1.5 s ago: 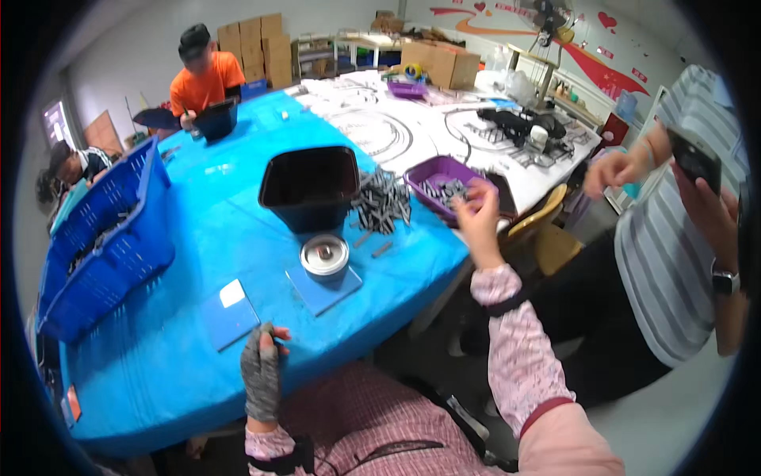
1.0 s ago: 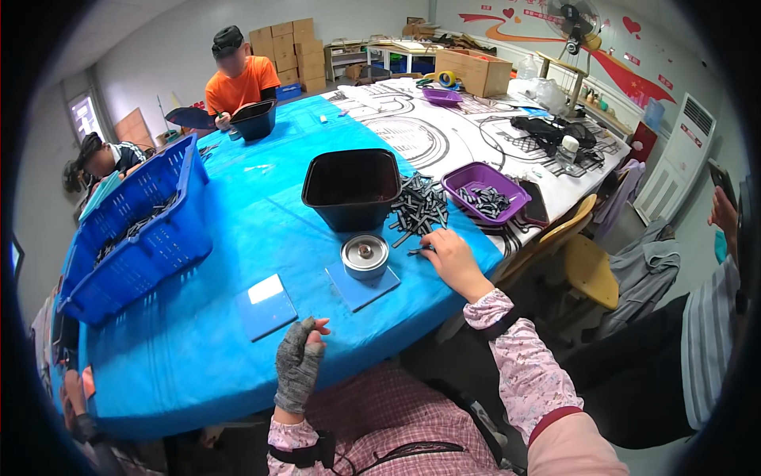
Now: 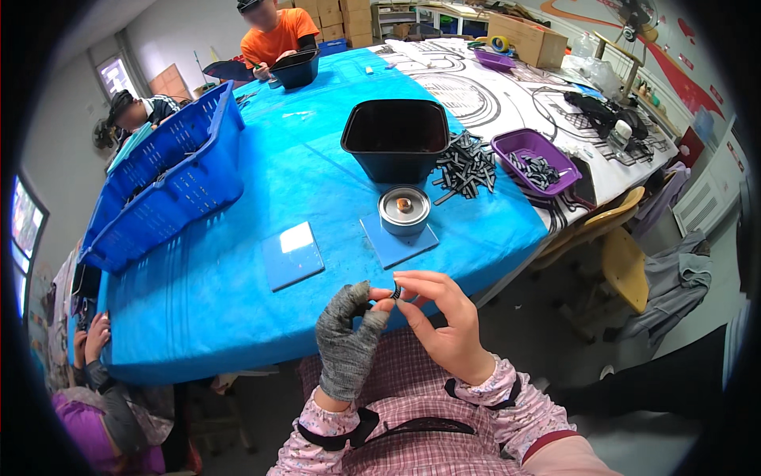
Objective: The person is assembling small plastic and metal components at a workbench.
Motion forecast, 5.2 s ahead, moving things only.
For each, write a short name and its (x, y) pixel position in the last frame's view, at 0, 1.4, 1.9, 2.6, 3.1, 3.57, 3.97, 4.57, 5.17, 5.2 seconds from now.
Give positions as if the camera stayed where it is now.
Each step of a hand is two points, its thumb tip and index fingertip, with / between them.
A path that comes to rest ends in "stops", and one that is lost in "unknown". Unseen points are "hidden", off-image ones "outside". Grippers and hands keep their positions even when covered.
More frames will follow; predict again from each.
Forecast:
short black printed fabric strip: (396, 290) (398, 297) (397, 301) (421, 202) (417, 203) (417, 204) (416, 204) (422, 198) (379, 316) (379, 316)
left hand: (389, 301)/(382, 289) (392, 305)/(385, 295) (394, 309)/(387, 291) (379, 283)/(376, 272) (373, 282)/(377, 274) (373, 282)/(380, 280) unknown
right hand: (406, 307)/(407, 289) (414, 302)/(410, 296) (411, 304)/(409, 295) (434, 203)/(437, 203) (428, 203)/(432, 203) (428, 205)/(433, 204) (428, 204)/(432, 203) (433, 199)/(438, 199) (394, 310)/(384, 308) (391, 311)/(381, 308)

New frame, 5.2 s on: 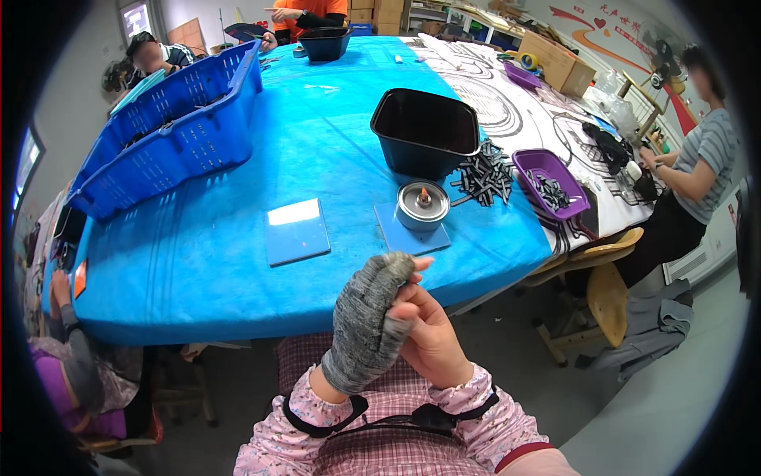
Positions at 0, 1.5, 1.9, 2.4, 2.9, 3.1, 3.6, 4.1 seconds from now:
left hand: (432, 312)/(424, 260) (344, 273)/(345, 300) (343, 262)/(334, 288) (327, 255)/(330, 288) (293, 235)/(310, 272) (270, 220)/(302, 256) (438, 211)/(418, 216) (548, 364)/(539, 319)
right hand: (407, 307)/(394, 303) (566, 232)/(568, 227) (511, 265)/(523, 245) (510, 269)/(518, 247) (513, 267)/(522, 245) (499, 277)/(517, 249) (334, 398)/(340, 373) (589, 212)/(571, 194)

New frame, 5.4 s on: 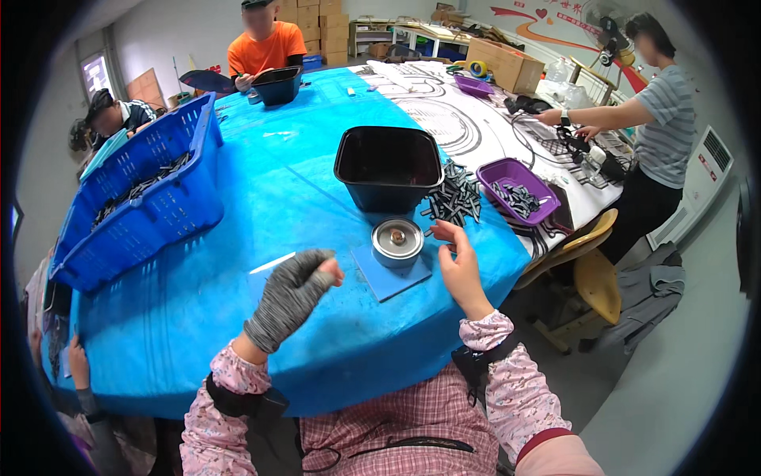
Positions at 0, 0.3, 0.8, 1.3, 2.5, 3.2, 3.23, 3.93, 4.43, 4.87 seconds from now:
short black printed fabric strip: (428, 233) (428, 233) (432, 223) (362, 270) (404, 336) (400, 306) (394, 306) (409, 316) (399, 323) (396, 328)
left hand: (338, 263)/(343, 275) (373, 294)/(361, 297) (369, 286)/(360, 301) (367, 277)/(364, 253) (399, 335)/(402, 322) (388, 306)/(387, 299) (384, 306)/(382, 298) (402, 327)/(393, 312) (398, 335)/(384, 315) (386, 328)/(383, 317)
right hand: (445, 246)/(442, 223) (467, 226)/(474, 214) (444, 232)/(442, 228) (381, 283)/(370, 246) (483, 229)/(482, 210) (468, 274)/(468, 262) (472, 267)/(472, 255) (416, 323)/(417, 311) (409, 327)/(411, 323) (409, 329)/(414, 324)

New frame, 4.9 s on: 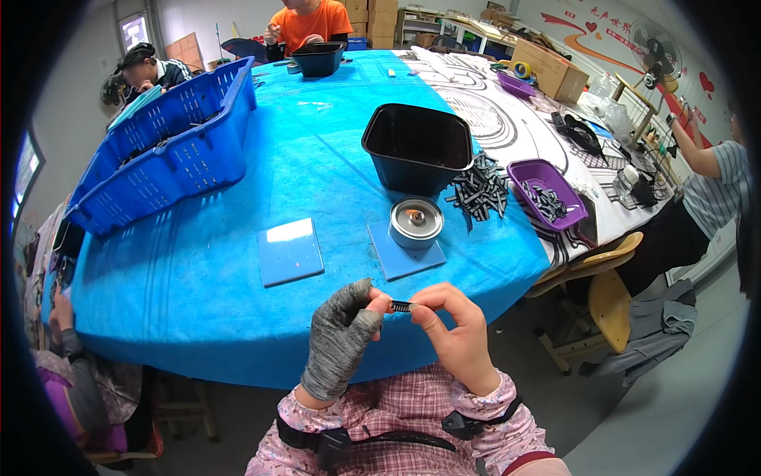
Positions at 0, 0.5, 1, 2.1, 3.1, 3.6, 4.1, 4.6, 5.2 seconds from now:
short black printed fabric strip: (400, 307) (402, 304) (438, 221) hidden (379, 318) hidden hidden hidden hidden
left hand: (389, 306)/(388, 295) (394, 317)/(387, 298) (363, 281)/(358, 296) (364, 294)/(349, 315) (375, 313)/(354, 253) (398, 346)/(425, 293) (365, 332)/(405, 273) (309, 279)/(332, 279) (341, 288)/(341, 269)
right hand: (413, 311)/(419, 307) (414, 310)/(416, 302) (446, 227)/(451, 227) unknown

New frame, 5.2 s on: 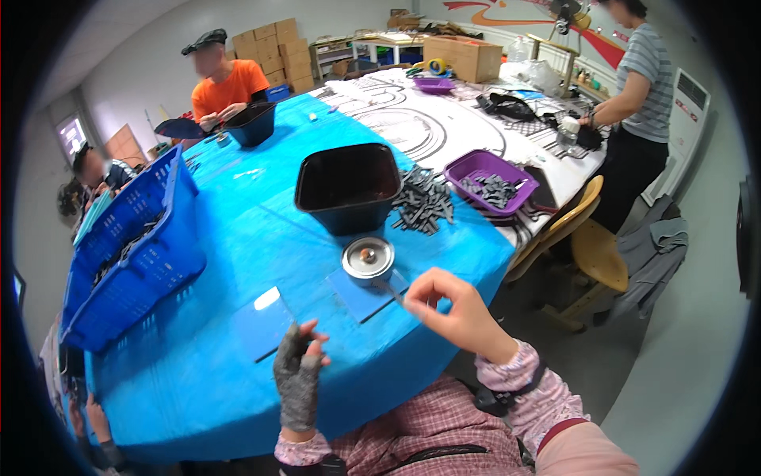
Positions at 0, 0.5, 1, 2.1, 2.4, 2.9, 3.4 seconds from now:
short black printed fabric strip: (396, 294) (364, 350) (369, 345) (378, 245) stops
left hand: (323, 343)/(318, 325) (367, 348)/(360, 343) (372, 353)/(360, 343) (334, 333)/(341, 350) stops
right hand: (416, 303)/(421, 298) (383, 358)/(382, 343) (389, 347)/(391, 338) (390, 247)/(395, 245) stops

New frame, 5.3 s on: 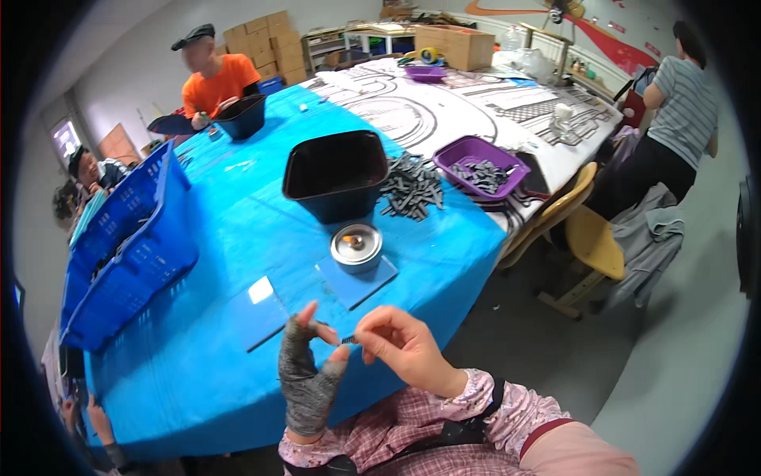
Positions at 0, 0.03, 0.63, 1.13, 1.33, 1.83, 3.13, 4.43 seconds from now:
short black printed fabric strip: (348, 340) (358, 325) hidden hidden hidden hidden hidden hidden
short black printed fabric strip: hidden hidden (449, 209) (405, 279) (360, 352) (343, 351) (350, 359) (351, 365)
left hand: (348, 349)/(308, 305) (346, 347)/(308, 302) (322, 331)/(326, 313) (324, 335)/(320, 315) (350, 350)/(341, 331) (348, 358)/(340, 353) (348, 363)/(333, 346) (353, 371)/(343, 359)
right hand: (372, 332)/(370, 326) (375, 325)/(373, 319) (453, 213)/(458, 203) (421, 286)/(423, 279) (383, 358)/(380, 348) (364, 365)/(352, 340) (367, 369)/(361, 358) (369, 368)/(361, 361)

